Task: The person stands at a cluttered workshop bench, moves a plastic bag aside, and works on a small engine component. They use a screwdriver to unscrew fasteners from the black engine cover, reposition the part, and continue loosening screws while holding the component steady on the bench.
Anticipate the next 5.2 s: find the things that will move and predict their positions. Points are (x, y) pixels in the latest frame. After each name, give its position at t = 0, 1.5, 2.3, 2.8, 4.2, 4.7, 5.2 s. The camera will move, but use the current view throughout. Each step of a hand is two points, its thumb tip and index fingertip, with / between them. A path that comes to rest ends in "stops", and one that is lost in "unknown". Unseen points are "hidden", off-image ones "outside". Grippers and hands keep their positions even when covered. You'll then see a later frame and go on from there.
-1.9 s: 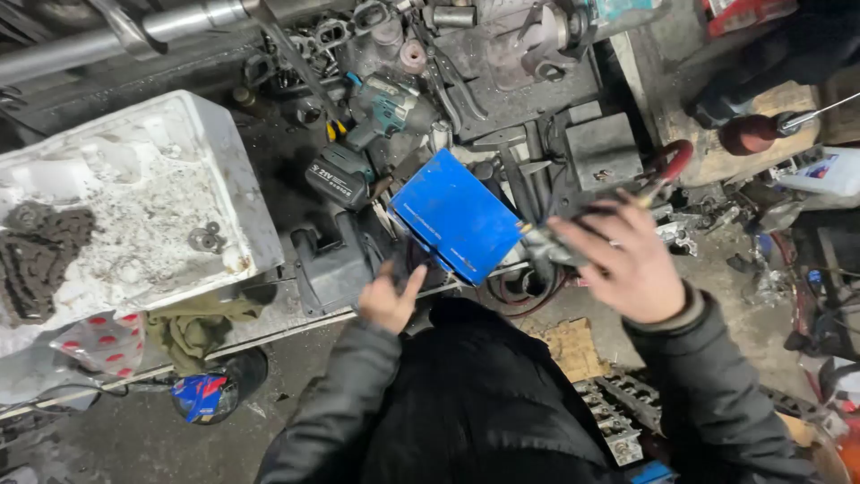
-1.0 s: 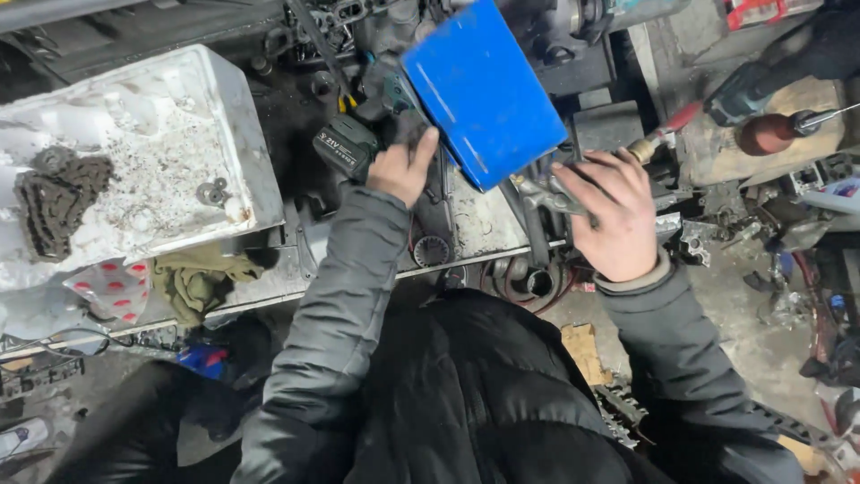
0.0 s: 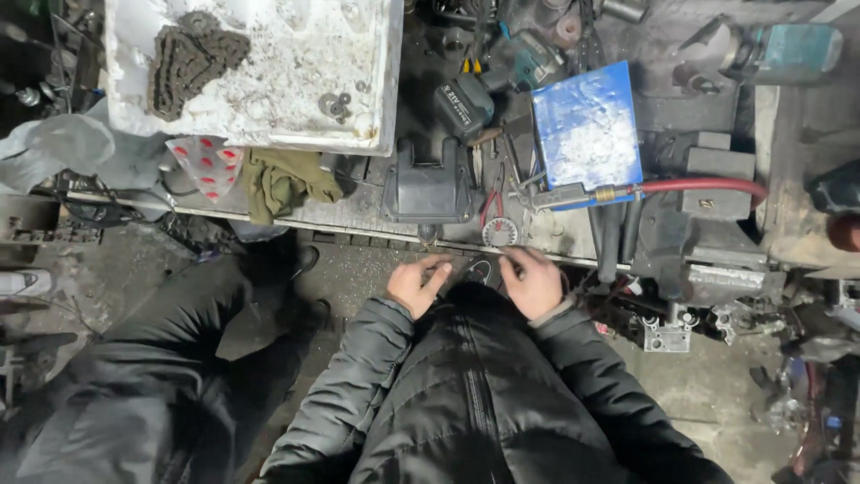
left hand: (448, 270)/(448, 261) (581, 308)/(580, 301) (636, 326)/(629, 308) (487, 302)/(489, 292) outside outside outside
right hand: (505, 261)/(506, 250) (620, 347)/(614, 340) (653, 360)/(655, 353) (558, 316)/(567, 293) outside outside outside

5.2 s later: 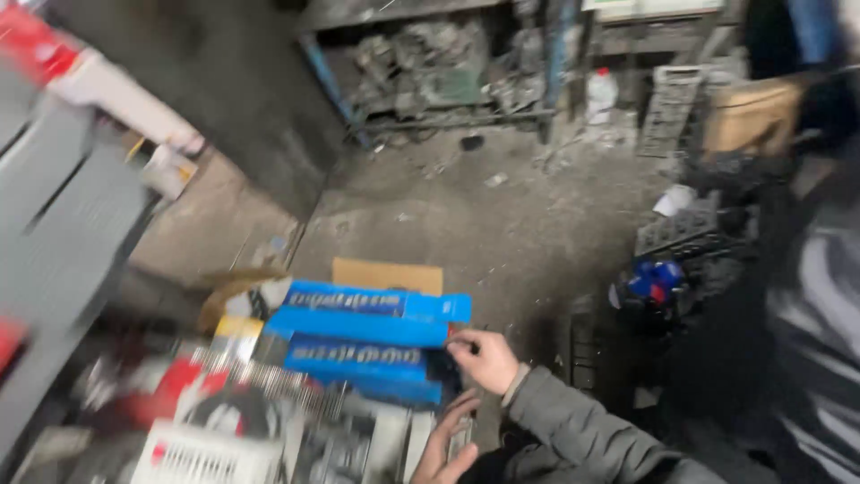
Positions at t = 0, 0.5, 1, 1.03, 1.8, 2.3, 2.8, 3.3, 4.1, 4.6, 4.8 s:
right hand: (460, 349)/(458, 344) (478, 249)/(474, 250) (459, 96)/(458, 100) (459, 90)/(458, 94) (495, 34)/(492, 34) (495, 30)/(491, 31) (495, 30)/(493, 32) (497, 27)/outside (518, 38)/(540, 4) (523, 43)/(547, 8) (522, 47)/(545, 10)

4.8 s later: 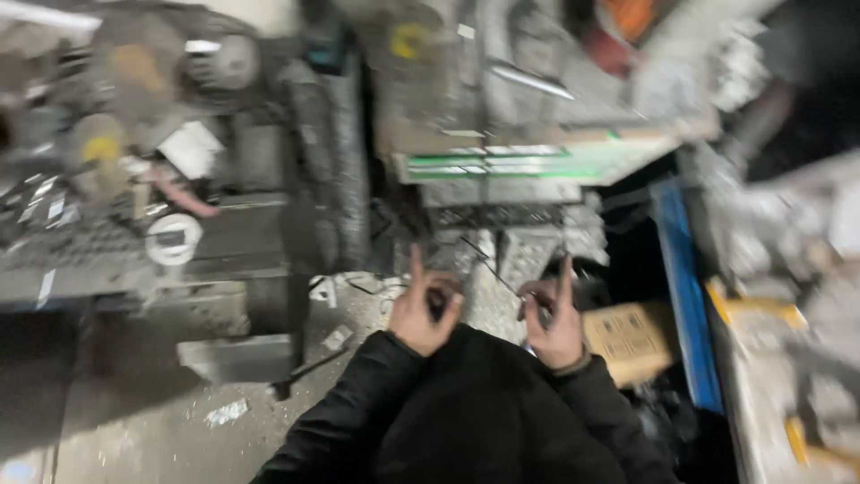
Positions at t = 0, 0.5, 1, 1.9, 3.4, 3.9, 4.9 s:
left hand: (450, 295)/(407, 245) (419, 330)/(393, 261) (398, 325)/(394, 274) (482, 256)/(488, 149) (632, 328)/(682, 337) (624, 308)/(660, 301) (486, 327)/(483, 299)
right hand: (526, 300)/(567, 254) (438, 294)/(434, 224) (412, 272)/(396, 209) (561, 264)/(582, 227) (656, 407)/(706, 434) (661, 367)/(683, 368) (499, 330)/(509, 301)

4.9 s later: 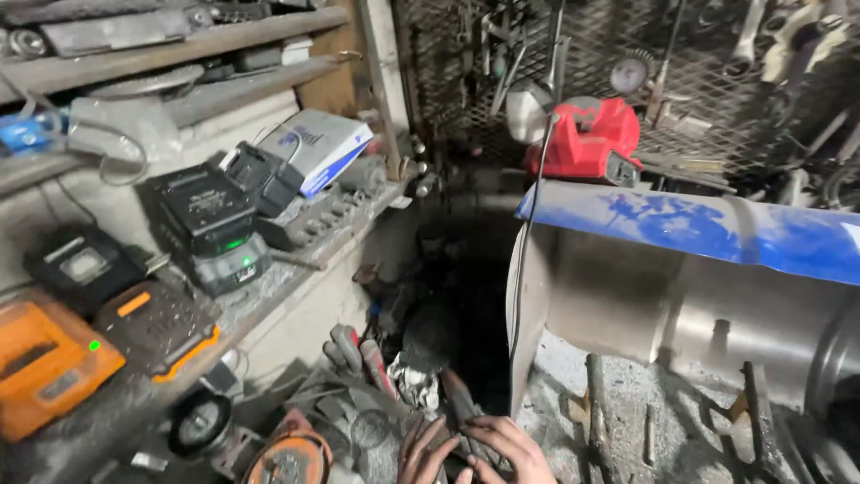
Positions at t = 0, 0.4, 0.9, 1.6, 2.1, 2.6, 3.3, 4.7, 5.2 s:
dark-handled screwdriver: hidden hidden hidden (605, 138) outside outside outside hidden hidden
right hand: (476, 457)/(476, 427) (378, 244)/(372, 230) (407, 236)/(405, 226) (701, 115)/(669, 111) outside outside outside unknown

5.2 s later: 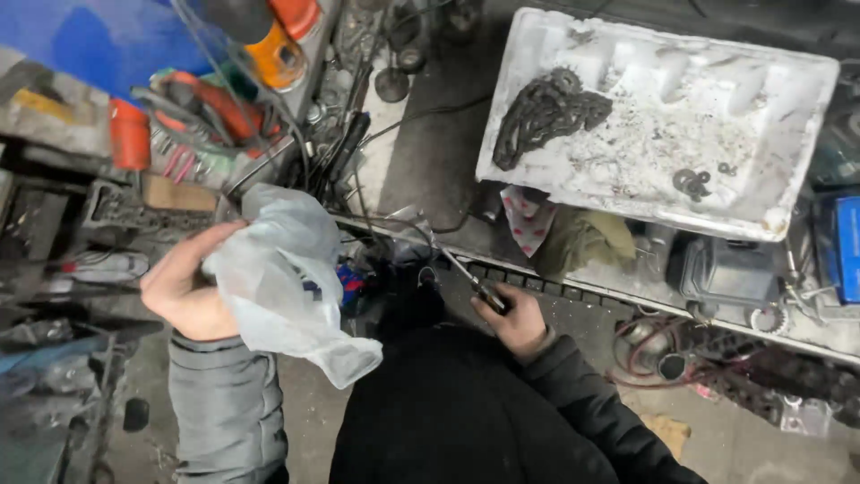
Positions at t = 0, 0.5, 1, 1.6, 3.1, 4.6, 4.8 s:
dark-handled screwdriver: (478, 286) (495, 292) (630, 304) outside (847, 322) (786, 458) (852, 388)
translucent plastic bag: (289, 282) (369, 160) (386, 141) stops
white foam tray holding a chain: (656, 124) (656, 124) (656, 124) (690, 146) (603, 187) (588, 304) (663, 232)
left hand: (255, 240)/(234, 225) (310, 159)/(313, 139) (513, 202)/(512, 183) (551, 202)/(536, 185) (442, 257)/(432, 229) (448, 335)/(433, 317) (492, 251)/(472, 228)
right hand: (478, 303)/(489, 298) (488, 305)/(499, 308) (618, 298)/(627, 302) (833, 256)/(812, 271) (805, 319)/(779, 311) (752, 427)/(745, 403) (826, 355)/(805, 355)

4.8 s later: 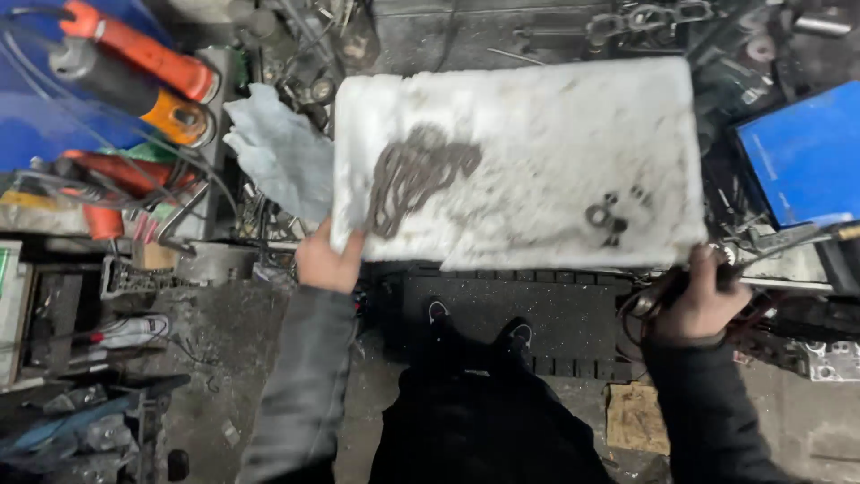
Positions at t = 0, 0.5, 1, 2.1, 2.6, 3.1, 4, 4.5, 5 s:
dark-handled screwdriver: (732, 270) (739, 214) (689, 379) outside outside outside outside outside (849, 299)
white foam tray holding a chain: (517, 164) (518, 143) stops
left hand: (359, 226)/(341, 210) (330, 182)/(314, 150) (618, 352)/(628, 313) (753, 292)/(740, 283) (756, 293)/(754, 281) (758, 290)/(753, 281) (757, 285)/(750, 279) (773, 291)/(763, 271) (730, 288)/(730, 275)
right hand: (700, 243)/(687, 250) (701, 213)/(688, 216) (703, 385)/(717, 366) outside outside outside outside (845, 290)/(828, 268) (839, 309)/(859, 287)

